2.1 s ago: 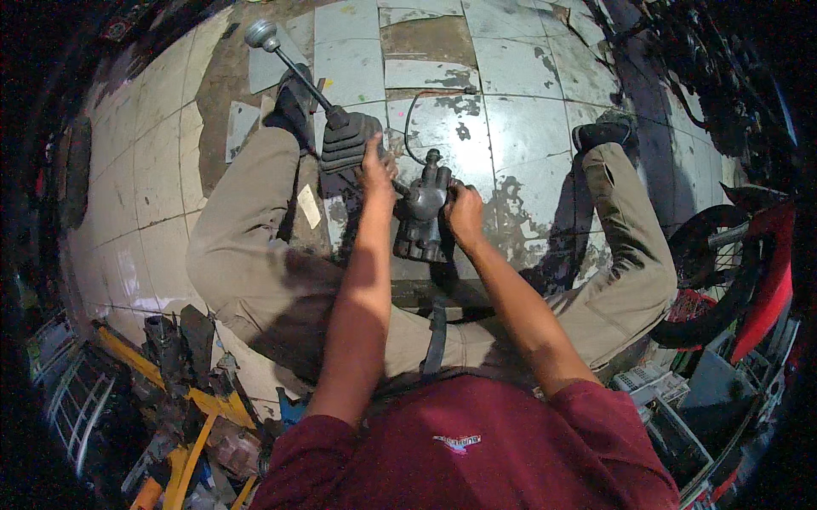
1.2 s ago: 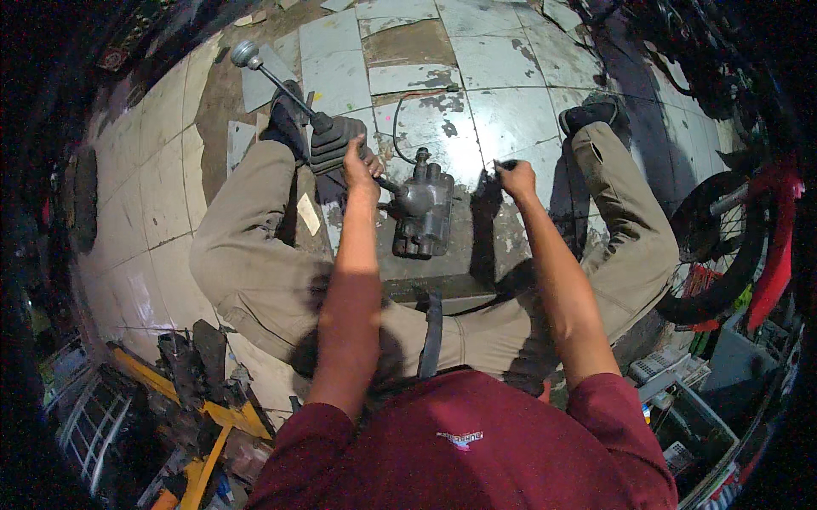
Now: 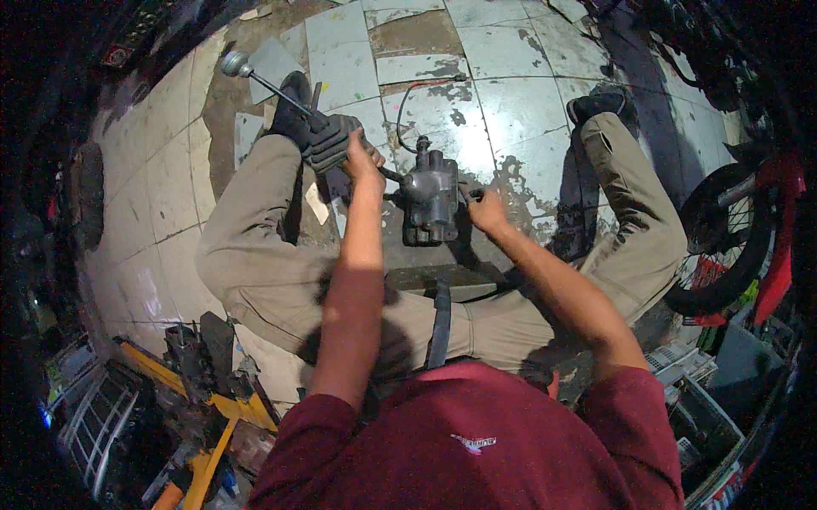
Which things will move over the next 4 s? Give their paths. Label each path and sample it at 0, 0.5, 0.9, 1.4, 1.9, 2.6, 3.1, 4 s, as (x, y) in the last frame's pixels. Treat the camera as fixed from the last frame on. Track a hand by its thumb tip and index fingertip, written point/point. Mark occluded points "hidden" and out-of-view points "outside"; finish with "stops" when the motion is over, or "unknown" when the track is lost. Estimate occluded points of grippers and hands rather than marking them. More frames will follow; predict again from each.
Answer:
gear shift lever assembly with rubber boot and metal housing: (332, 142) (324, 158) (321, 165) (320, 158) (322, 151) stops
small dark piece of sandpaper: (474, 194) (467, 180) (463, 182) (457, 189) (452, 194) (445, 186) stops
left hand: (355, 129)/(364, 139) (345, 143)/(352, 150) (339, 147)/(348, 153) (341, 141)/(348, 154) (342, 135)/(350, 142) stops
right hand: (472, 200)/(477, 198) (462, 189)/(468, 183) (474, 201)/(466, 178) (454, 219)/(458, 178) (452, 230)/(454, 188) (442, 222)/(449, 179) stops

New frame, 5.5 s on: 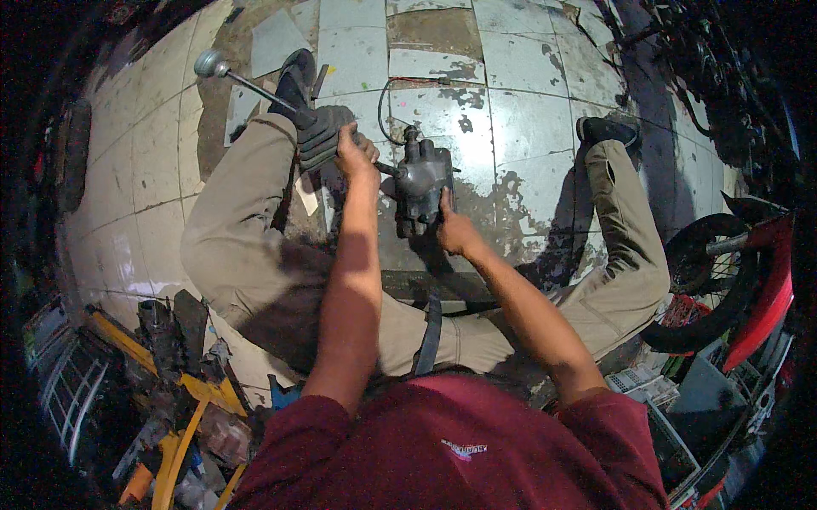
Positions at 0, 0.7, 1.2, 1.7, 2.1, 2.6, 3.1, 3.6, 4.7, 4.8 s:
small dark piece of sandpaper: (446, 194) (430, 198) (432, 197) (430, 207) (431, 194) (433, 205) (440, 202) (445, 192) (445, 218) (446, 215)
right hand: (443, 234)/(452, 191) (426, 241)/(438, 198) (434, 235)/(441, 191) (430, 245)/(438, 202) (430, 235)/(439, 191) (437, 245)/(441, 201) (437, 239)/(446, 196) (440, 230)/(451, 188) (437, 256)/(447, 212) (437, 254)/(449, 212)

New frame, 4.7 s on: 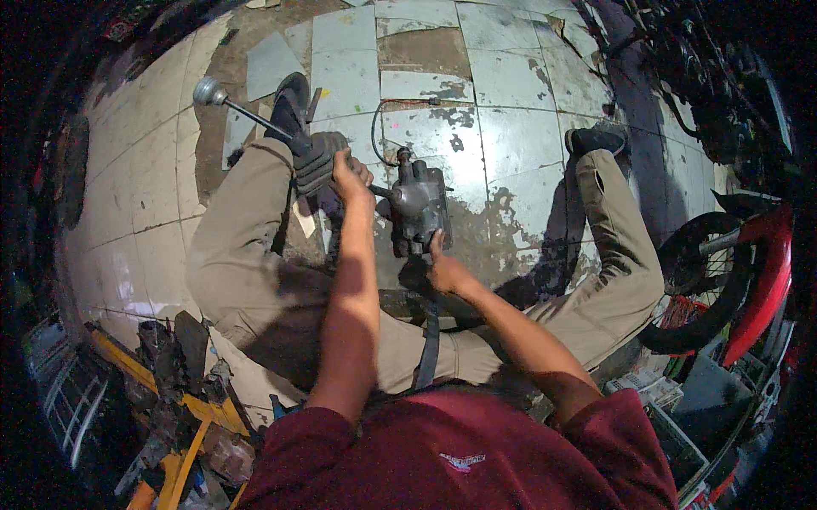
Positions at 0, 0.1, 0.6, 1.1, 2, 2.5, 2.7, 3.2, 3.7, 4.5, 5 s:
small dark piece of sandpaper: (439, 235) (440, 232) (434, 220) (435, 210) (439, 211) (441, 217) (442, 229) (439, 211) (442, 221) (440, 229) (439, 211)
right hand: (433, 272)/(440, 229) (433, 270)/(443, 228) (434, 261)/(439, 220) (434, 249)/(442, 207) (439, 255)/(444, 213) (446, 253)/(448, 213) (449, 264)/(449, 221) (447, 257)/(446, 213) (447, 259)/(447, 217) (445, 263)/(445, 219) (446, 255)/(446, 211)

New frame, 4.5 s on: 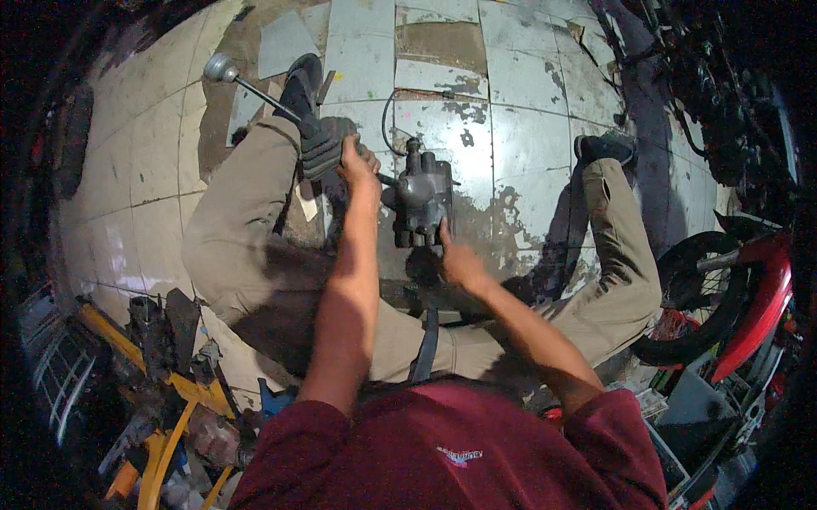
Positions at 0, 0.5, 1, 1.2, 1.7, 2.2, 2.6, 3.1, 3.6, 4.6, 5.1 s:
small dark piece of sandpaper: (444, 222) (445, 203) (445, 215) (444, 221) (446, 204) (446, 213) (445, 205) (445, 217) (441, 218) (446, 201) (440, 218)
right hand: (447, 257)/(450, 212) (448, 249)/(453, 204) (449, 258)/(453, 212) (449, 257)/(450, 213) (449, 246)/(452, 200) (447, 259)/(451, 212) (445, 247)/(453, 203) (440, 255)/(450, 211) (437, 251)/(448, 209) (437, 241)/(451, 201) (434, 251)/(449, 209)

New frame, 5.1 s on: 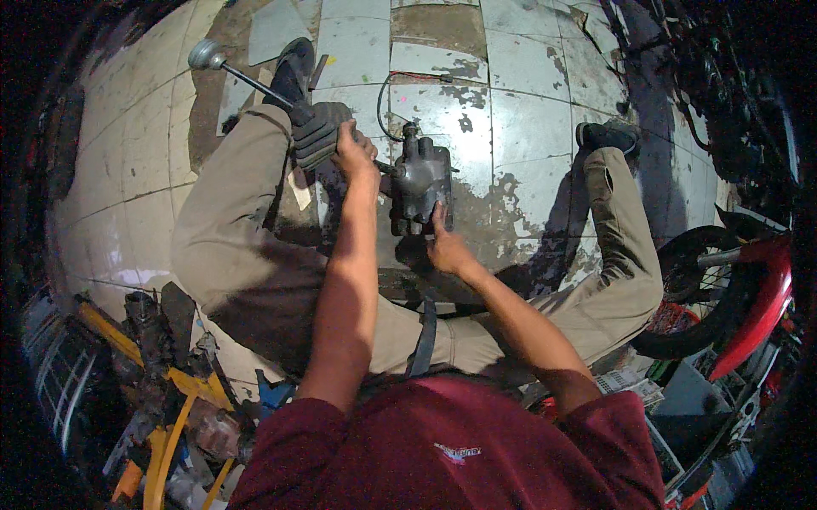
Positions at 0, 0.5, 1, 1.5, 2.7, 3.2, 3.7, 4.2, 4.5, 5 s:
small dark piece of sandpaper: (438, 207) (441, 193) (444, 190) (444, 207) (445, 203) (442, 214) (445, 196) (442, 220) (455, 211) (445, 193)
right hand: (431, 240)/(447, 198) (432, 231)/(448, 188) (434, 235)/(449, 192) (448, 248)/(451, 202) (442, 244)/(449, 200) (444, 247)/(449, 202) (444, 239)/(450, 194) (443, 261)/(448, 215) (454, 247)/(457, 203) (445, 235)/(451, 193)

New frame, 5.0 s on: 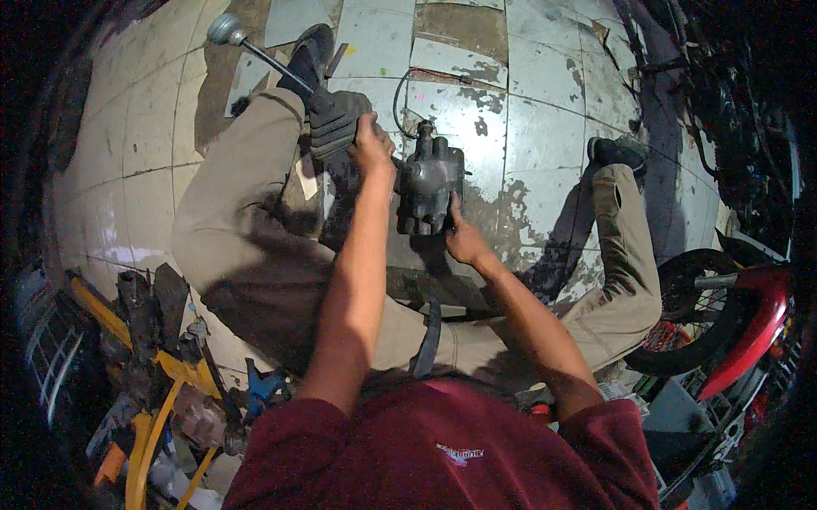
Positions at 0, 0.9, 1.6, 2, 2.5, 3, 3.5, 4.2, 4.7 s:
small dark piece of sandpaper: (454, 196) (454, 197) (451, 213) (450, 203) (451, 212) (451, 193) (449, 202) (450, 192) (448, 208)

